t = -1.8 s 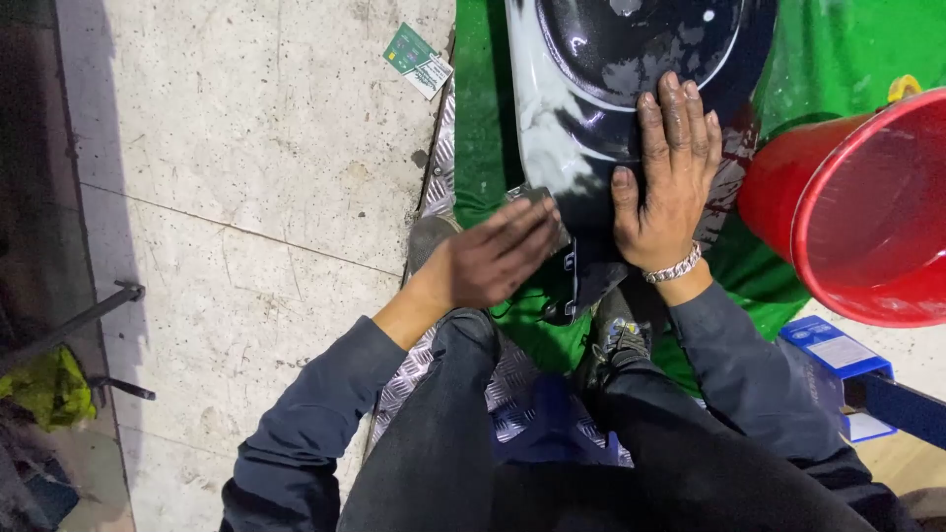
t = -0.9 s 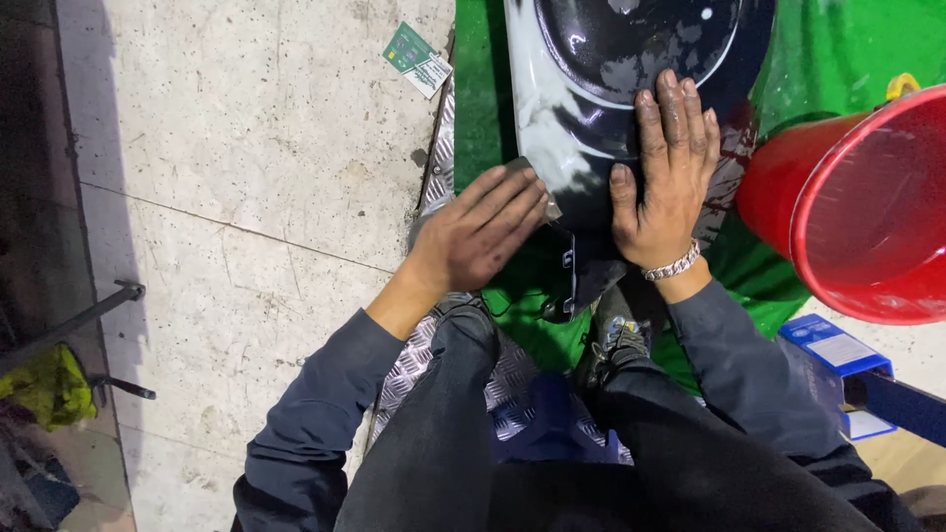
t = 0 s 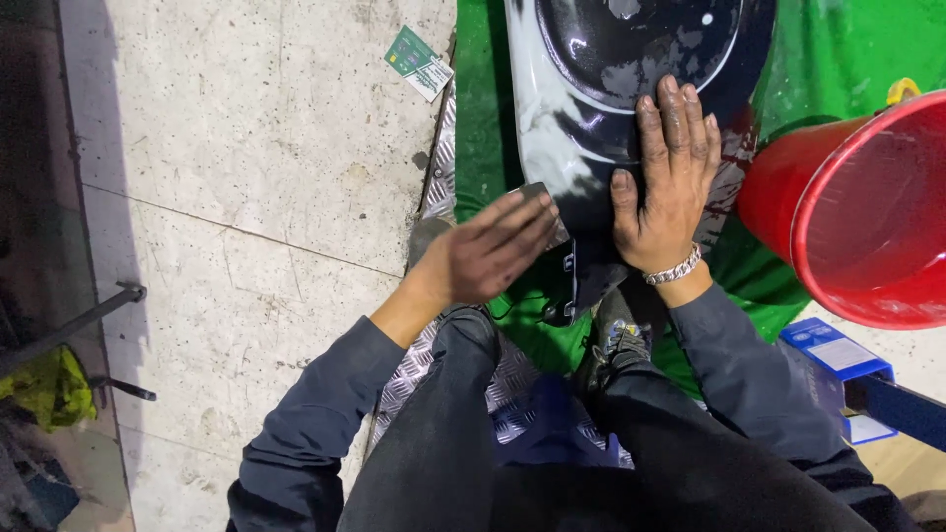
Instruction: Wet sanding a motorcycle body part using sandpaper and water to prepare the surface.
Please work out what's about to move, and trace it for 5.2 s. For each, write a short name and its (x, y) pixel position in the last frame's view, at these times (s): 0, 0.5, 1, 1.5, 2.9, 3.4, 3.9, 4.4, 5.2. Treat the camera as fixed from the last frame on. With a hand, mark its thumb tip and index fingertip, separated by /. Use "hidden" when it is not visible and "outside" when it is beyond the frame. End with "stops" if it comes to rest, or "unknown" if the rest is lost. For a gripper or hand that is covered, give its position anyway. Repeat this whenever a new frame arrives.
small grey sandpaper piece: (542, 208) (495, 144) (548, 217) (543, 212) (549, 219) (548, 218) (550, 218) (550, 218) (537, 204)
left hand: (537, 246)/(560, 223) (498, 166)/(500, 132) (542, 238)/(566, 226) (542, 244)/(556, 221) (555, 248)/(565, 229) (549, 250)/(563, 230) (553, 247)/(564, 228) (556, 247)/(561, 227) (535, 239)/(552, 214)

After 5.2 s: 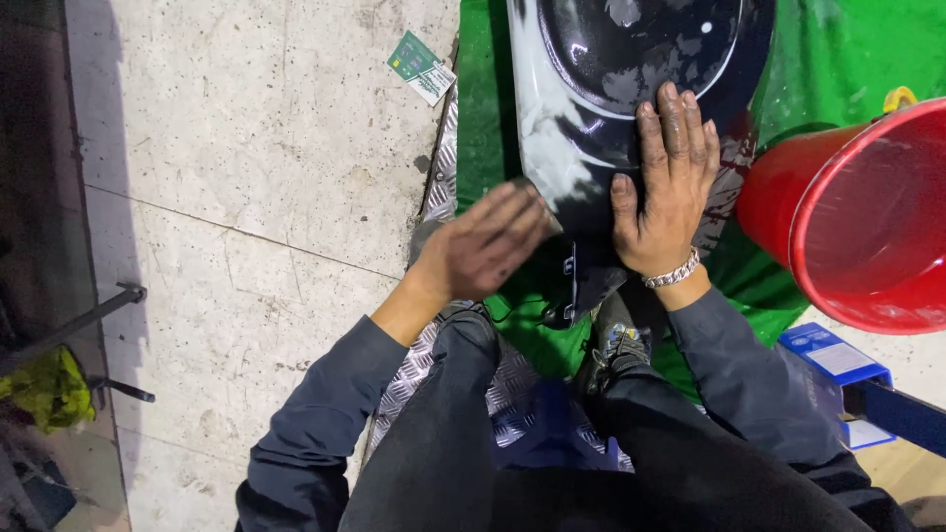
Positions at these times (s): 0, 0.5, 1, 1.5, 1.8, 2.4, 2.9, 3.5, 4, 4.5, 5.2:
small grey sandpaper piece: (537, 205) (534, 202) (537, 204) (539, 201) (547, 214) (546, 215) (556, 228) (541, 199) (539, 194) (544, 201) (552, 216)
left hand: (535, 240)/(551, 216) (533, 237)/(549, 210) (536, 241)/(555, 217) (537, 248)/(557, 228) (550, 234)/(569, 231) (548, 251)/(564, 230) (552, 251)/(571, 235) (536, 237)/(558, 208) (541, 221)/(553, 196) (537, 229)/(560, 209) (549, 254)/(572, 231)

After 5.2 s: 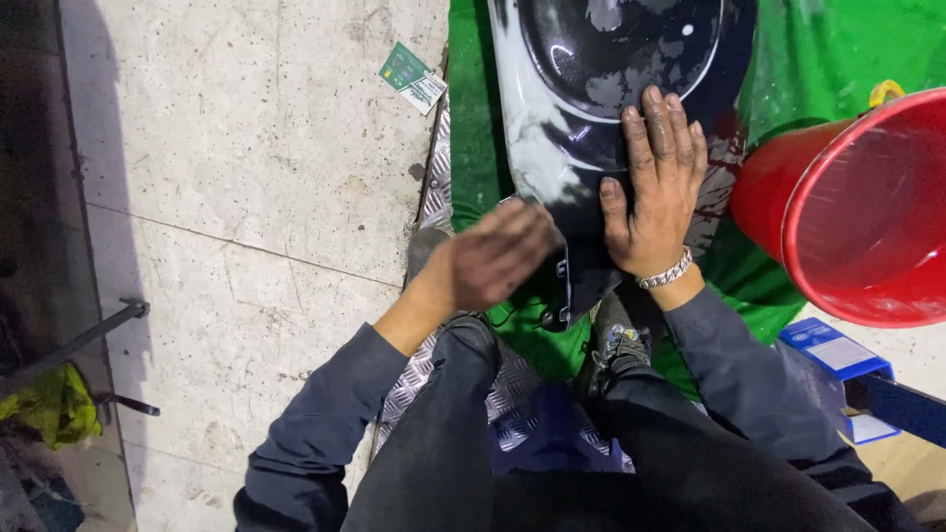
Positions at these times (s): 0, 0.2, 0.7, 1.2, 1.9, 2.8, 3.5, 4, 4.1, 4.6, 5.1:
small grey sandpaper piece: (538, 222) (549, 235) (527, 203) (539, 215) (556, 224) outside (585, 221) (499, 263) (488, 261) (506, 91) (527, 156)
glossy black motorcycle body panel: (618, 108) (616, 108) (616, 110) (618, 109) (637, 103) (638, 97) (626, 103) (545, 201) (531, 189) (525, 98) (582, 52)
left hand: (537, 260)/(558, 236) (546, 263)/(559, 242) (528, 231)/(540, 209) (531, 247)/(555, 227) (548, 233)/(549, 209) (504, 215)/(509, 197) (480, 204)/(485, 188) (468, 273)/(480, 261) (467, 263)/(472, 257) outside (466, 131)/(491, 119)
right hand: (601, 174)/(627, 109) (601, 174)/(626, 107) (600, 177)/(626, 111) (602, 176)/(627, 109) (572, 251)/(609, 169) (945, 190)/(944, 154) (559, 282)/(561, 228) (485, 338)/(478, 272) (484, 333)/(473, 265) (520, 143)/(493, 80) (489, 223)/(493, 154)

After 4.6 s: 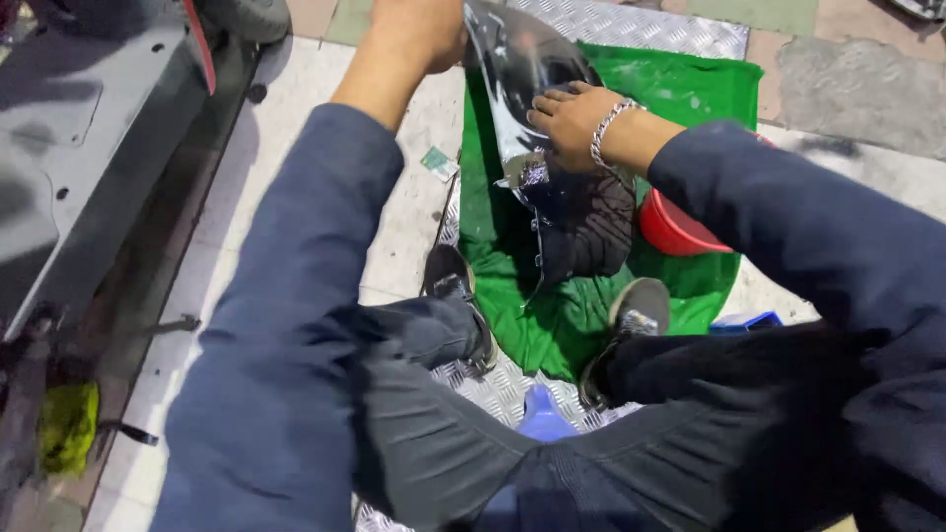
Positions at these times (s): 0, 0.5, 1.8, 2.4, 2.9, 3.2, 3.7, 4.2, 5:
small grey sandpaper piece: (544, 118) (568, 161) (594, 177) (600, 165) (599, 170) (593, 154) (609, 162) (606, 184) (622, 167)
glossy black motorcycle body panel: (554, 126) (603, 96) (626, 98) (636, 93) (634, 91) (639, 90) (649, 81) stops
left hand: (455, 39)/(445, 37) (515, 143)/(525, 140) (542, 163)/(550, 156) (550, 160)/(563, 150) (549, 157)/(561, 151) (553, 157)/(562, 150) (557, 156)/(569, 150) stops
right hand: (551, 157)/(534, 110) (532, 213)/(543, 158) (560, 231)/(566, 185) (563, 223)/(572, 173) (563, 229)/(572, 181) (558, 210)/(565, 159) (564, 216)/(582, 164) (559, 234)/(578, 185) (571, 210)/(599, 160)

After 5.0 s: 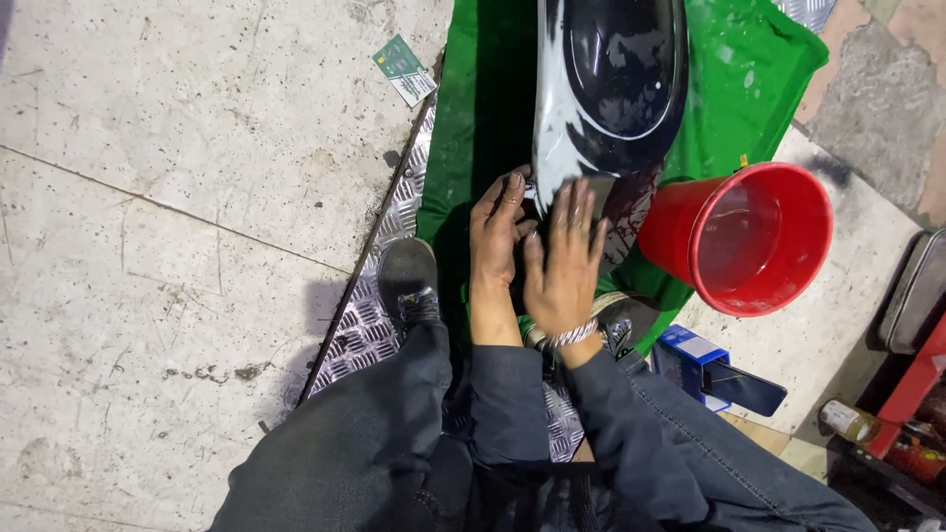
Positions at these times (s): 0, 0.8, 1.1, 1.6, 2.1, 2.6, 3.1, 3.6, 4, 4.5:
small grey sandpaper piece: (585, 197) (580, 173) (540, 157) (578, 207) (630, 227) (639, 200) (623, 179) (614, 186) (613, 191) (615, 201)
glossy black motorcycle body panel: (609, 115) (606, 121) (562, 120) (622, 161) (683, 193) (694, 167) (668, 154) (652, 148) stops
left hand: (521, 178)/(529, 172) (515, 182)/(521, 174) (497, 174)/(502, 170) (520, 193)/(518, 215) unknown
right hand: (528, 235)/(563, 186) (545, 223)/(552, 166) (529, 206)/(516, 157) (562, 268)/(560, 206) (588, 276)/(608, 223) (597, 246)/(621, 196) (582, 225)/(606, 178) (580, 239)/(602, 182) (581, 245)/(601, 186) (584, 251)/(604, 194)

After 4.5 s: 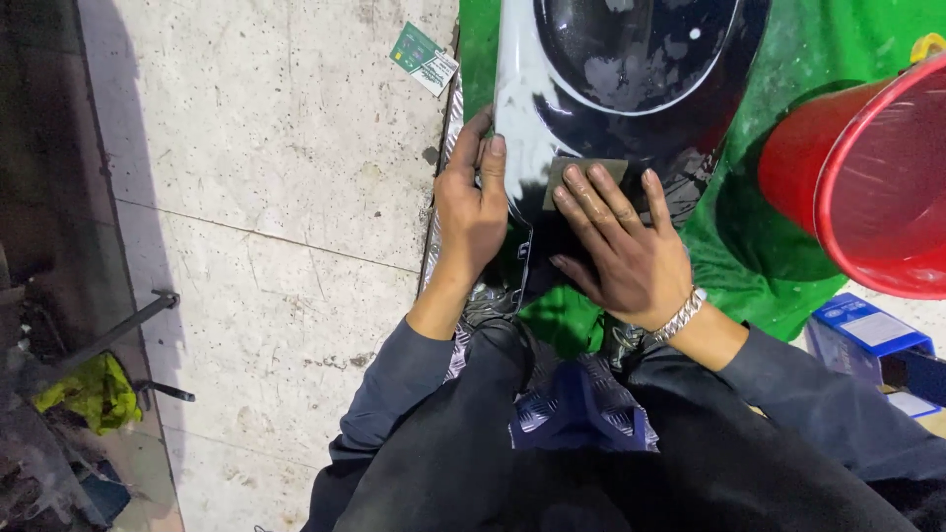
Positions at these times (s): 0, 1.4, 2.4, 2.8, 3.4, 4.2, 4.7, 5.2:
small grey sandpaper piece: (585, 183) (583, 120) (582, 125) (578, 127) (575, 124) (579, 134) (575, 134) (592, 160)
right hand: (554, 257)/(555, 182) (559, 193)/(558, 108) (553, 203)/(559, 115) (554, 196)/(554, 112) (547, 198)/(550, 109) (553, 211)/(556, 123) (546, 211)/(550, 121) (577, 184)/(570, 155)

